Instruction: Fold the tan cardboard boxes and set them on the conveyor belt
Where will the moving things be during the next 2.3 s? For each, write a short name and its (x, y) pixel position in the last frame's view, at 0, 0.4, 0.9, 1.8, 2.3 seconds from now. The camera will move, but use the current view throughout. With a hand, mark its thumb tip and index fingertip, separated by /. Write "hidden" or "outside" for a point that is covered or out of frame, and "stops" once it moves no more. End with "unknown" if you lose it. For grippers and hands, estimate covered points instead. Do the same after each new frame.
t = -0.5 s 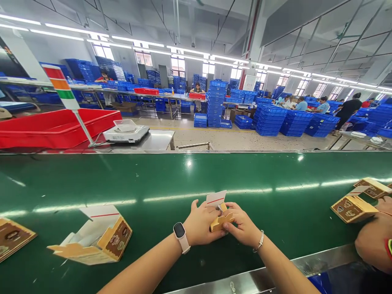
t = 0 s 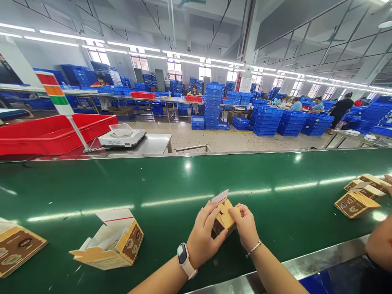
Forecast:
tan cardboard box: (223, 217) (235, 215) (267, 209) stops
tan cardboard box: (114, 242) (114, 242) (114, 242) (191, 224) (202, 223)
left hand: (224, 228)/(224, 207) (239, 232)/(239, 215) (117, 260)/(96, 241) (184, 223)/(177, 216) (159, 231)/(143, 221)
right hand: (228, 208)/(236, 212) (233, 214)/(238, 206) (239, 250)/(242, 238) (198, 216)/(206, 209) (214, 218)/(221, 207)

